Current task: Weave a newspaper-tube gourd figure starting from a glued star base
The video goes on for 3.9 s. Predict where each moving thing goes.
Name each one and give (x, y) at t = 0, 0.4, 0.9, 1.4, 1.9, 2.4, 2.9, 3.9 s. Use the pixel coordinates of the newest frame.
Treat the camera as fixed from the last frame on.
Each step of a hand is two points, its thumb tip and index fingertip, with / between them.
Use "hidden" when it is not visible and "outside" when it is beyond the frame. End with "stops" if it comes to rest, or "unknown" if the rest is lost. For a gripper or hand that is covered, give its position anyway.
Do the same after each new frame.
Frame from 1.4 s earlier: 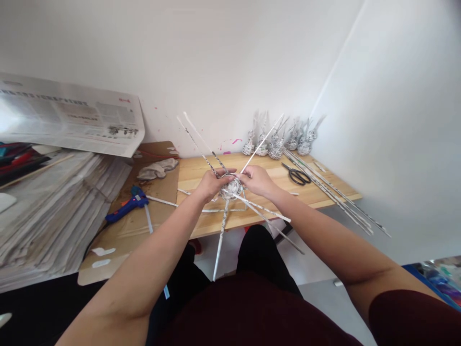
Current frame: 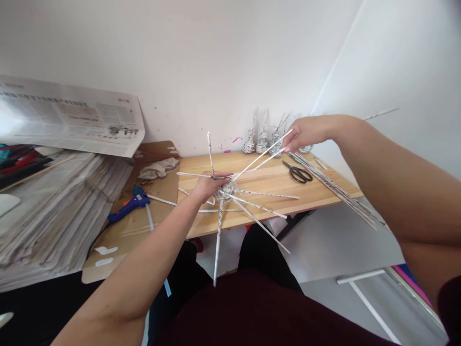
woven newspaper-tube base with spokes: (226, 190) (230, 191) (230, 190) (229, 191) (232, 190) (229, 191) (226, 188) (232, 180)
left hand: (234, 180)/(231, 174) (237, 180)/(234, 174) (238, 179)/(235, 174) (233, 181)/(232, 174) (236, 179)/(236, 174) (235, 178)/(235, 175) (232, 174)/(232, 172) (225, 177)/(223, 185)
right hand: (277, 147)/(284, 147) (264, 115)/(265, 119) (263, 116)/(262, 120) (296, 181)/(293, 183) (240, 182)/(240, 185) (235, 182)/(238, 188) (227, 177)/(232, 184) (235, 171)/(239, 179)

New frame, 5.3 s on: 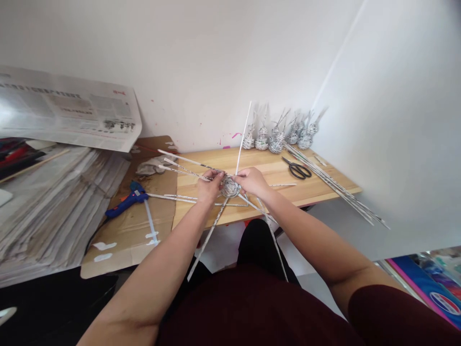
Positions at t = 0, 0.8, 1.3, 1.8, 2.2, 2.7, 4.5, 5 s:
left hand: (227, 171)/(223, 174) (226, 177)/(221, 178) (218, 174)/(216, 189) (225, 170)/(228, 170) (229, 177)/(228, 171) (232, 177)/(229, 174) (194, 140)/(180, 131) (207, 152)/(197, 153)

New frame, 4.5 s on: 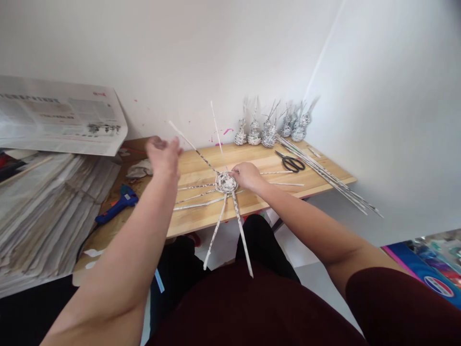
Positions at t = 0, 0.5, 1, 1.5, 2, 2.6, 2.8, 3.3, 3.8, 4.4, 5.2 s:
woven newspaper-tube base with spokes: (226, 183) (229, 183) (224, 188) (220, 181) (218, 174) (219, 173) (219, 185) (217, 187) stops
left hand: (179, 139)/(165, 131) (193, 152)/(184, 153) (225, 181)/(227, 175) (216, 173)/(218, 171) (213, 168)/(213, 166) (214, 166)/(213, 164) (215, 179)/(213, 176) (212, 182)/(211, 180) (213, 182)/(212, 182) stops
right hand: (229, 173)/(233, 179) (231, 173)/(236, 177) (222, 176)/(227, 178) (230, 173)/(229, 170) (239, 169)/(241, 171) (235, 153)/(243, 166) (225, 170)/(232, 171) (235, 177)/(232, 175) (222, 174)/(227, 179) (219, 174)/(220, 170) (217, 173)/(212, 174)

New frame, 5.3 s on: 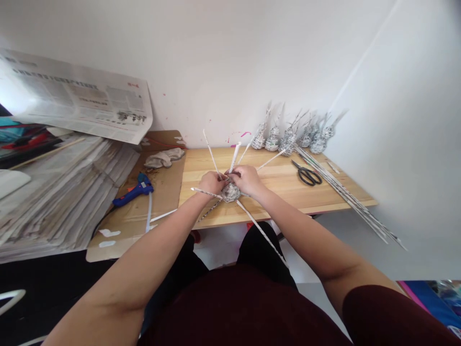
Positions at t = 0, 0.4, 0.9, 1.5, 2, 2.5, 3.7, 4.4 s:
left hand: (227, 183)/(228, 182) (226, 183)/(227, 181) (226, 183)/(226, 183) (226, 183)/(227, 182) (225, 182)/(226, 181) (223, 182)/(222, 164) (225, 188)/(229, 184) (232, 188)/(231, 183)
right hand: (230, 174)/(224, 174) (229, 176)/(227, 179) (231, 176)/(231, 180) (228, 179)/(231, 183) (228, 179)/(231, 183) (229, 180)/(231, 186) (240, 181)/(235, 181) (237, 185)/(236, 187)

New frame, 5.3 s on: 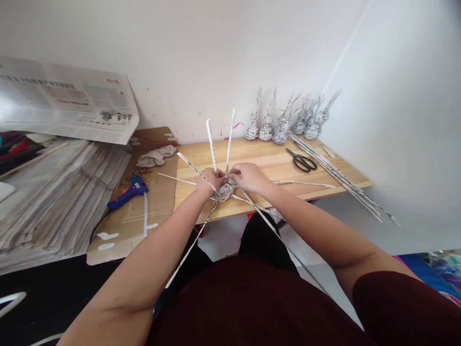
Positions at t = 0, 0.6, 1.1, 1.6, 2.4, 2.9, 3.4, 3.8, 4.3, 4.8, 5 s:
right hand: (231, 174)/(232, 177) (241, 179)/(244, 191) (236, 182)/(235, 187) (230, 174)/(228, 171) (236, 174)/(237, 175) (241, 176)/(241, 180) (239, 180)/(236, 171) (241, 181)/(237, 179) (236, 171)/(238, 184) (233, 183)/(236, 188) (232, 183)/(234, 189)

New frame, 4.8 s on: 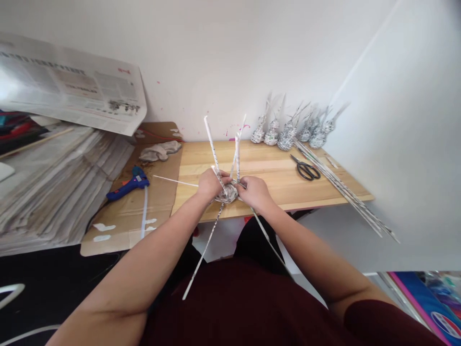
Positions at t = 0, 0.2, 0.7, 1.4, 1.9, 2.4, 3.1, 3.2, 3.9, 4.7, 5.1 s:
left hand: (230, 179)/(230, 178) (230, 180)/(229, 178) (228, 179)/(227, 178) (226, 188)/(222, 187) (225, 190)/(226, 183) (227, 186)/(227, 184) (220, 179)/(222, 176) (215, 183)/(222, 182) (226, 203)/(231, 200) (214, 199)/(217, 196) (230, 182)/(231, 180)

